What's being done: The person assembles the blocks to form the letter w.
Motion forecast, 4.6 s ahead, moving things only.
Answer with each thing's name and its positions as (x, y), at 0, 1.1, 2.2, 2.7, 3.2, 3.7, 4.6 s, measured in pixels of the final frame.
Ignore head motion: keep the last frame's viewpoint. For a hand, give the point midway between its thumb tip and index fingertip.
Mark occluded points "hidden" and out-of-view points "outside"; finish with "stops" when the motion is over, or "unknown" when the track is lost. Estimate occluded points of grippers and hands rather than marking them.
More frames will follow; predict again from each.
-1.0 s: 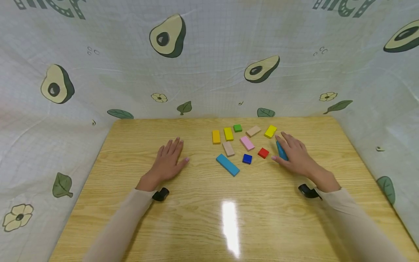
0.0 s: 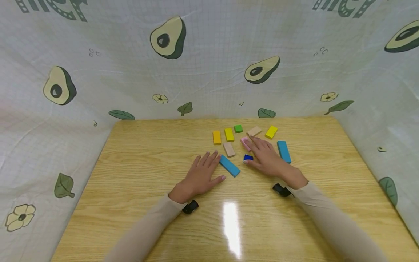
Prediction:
long light blue block: (229, 166) (226, 168) (195, 168) (179, 168) stops
plain wooden block: (229, 149) (229, 149) (229, 149) (229, 149) (229, 149) (227, 151) (193, 151)
left hand: (224, 167) (231, 173) (198, 172) (181, 172) stops
right hand: (247, 151) (230, 152) (229, 151) (229, 151) (229, 152) (228, 153) (192, 151)

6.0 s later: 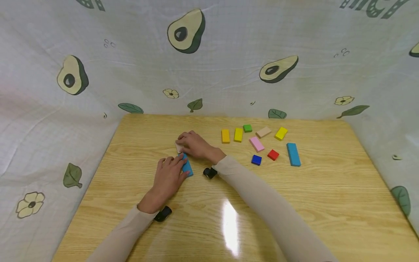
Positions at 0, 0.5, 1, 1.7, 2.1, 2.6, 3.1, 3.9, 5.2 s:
dark blue square block: (257, 160) (257, 160) (257, 160) (257, 160) (257, 160) (257, 161) (257, 160) (232, 167) (202, 176)
left hand: (187, 168) (188, 168) (186, 162) stops
right hand: (177, 146) (180, 147) (210, 152) (245, 160) (252, 163) (257, 164) (258, 163) (231, 170) (200, 178)

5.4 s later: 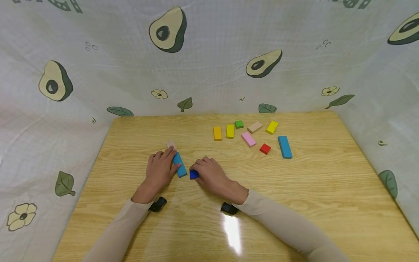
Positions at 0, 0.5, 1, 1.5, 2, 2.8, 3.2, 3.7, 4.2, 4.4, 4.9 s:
right hand: (192, 176) (191, 177) (190, 177) (190, 177) (190, 177) (221, 155) (234, 142) (233, 134) (230, 133) (229, 133) (228, 139)

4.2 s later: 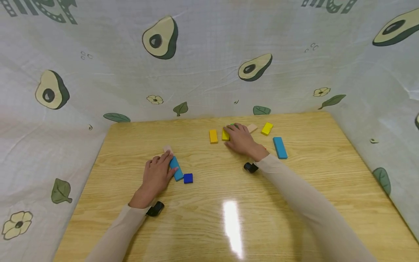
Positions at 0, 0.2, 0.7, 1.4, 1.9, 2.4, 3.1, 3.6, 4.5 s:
yellow block: (225, 134) (225, 134) (224, 141) (204, 160) (198, 164) stops
right hand: (225, 135) (225, 135) (224, 142) (203, 161) (196, 167) (195, 168) (200, 161) (215, 141) (212, 137)

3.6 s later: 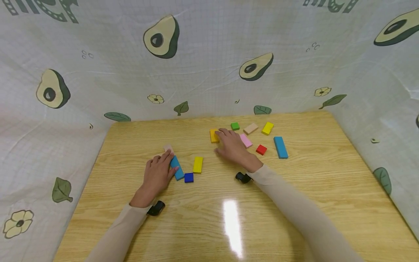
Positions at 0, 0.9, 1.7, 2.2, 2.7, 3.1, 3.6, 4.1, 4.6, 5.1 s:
orange block: (214, 136) (213, 136) (203, 144) (200, 148) stops
right hand: (216, 141) (213, 137) (202, 145) (199, 149) (200, 148) (199, 149) (207, 148) (228, 147) (246, 145) (249, 137)

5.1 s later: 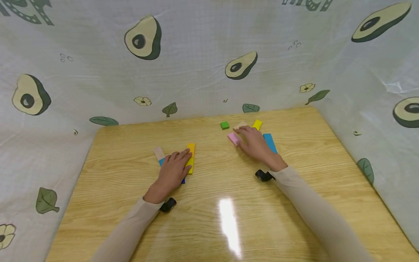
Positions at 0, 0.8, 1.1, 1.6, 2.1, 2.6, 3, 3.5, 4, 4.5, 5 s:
green square block: (225, 125) (225, 125) (223, 126) (218, 131) (204, 138) (200, 139) stops
right hand: (238, 136) (225, 126) (224, 126) (219, 132) (203, 139) (199, 140) (197, 142) (210, 139) (230, 139) (242, 141) (239, 141)

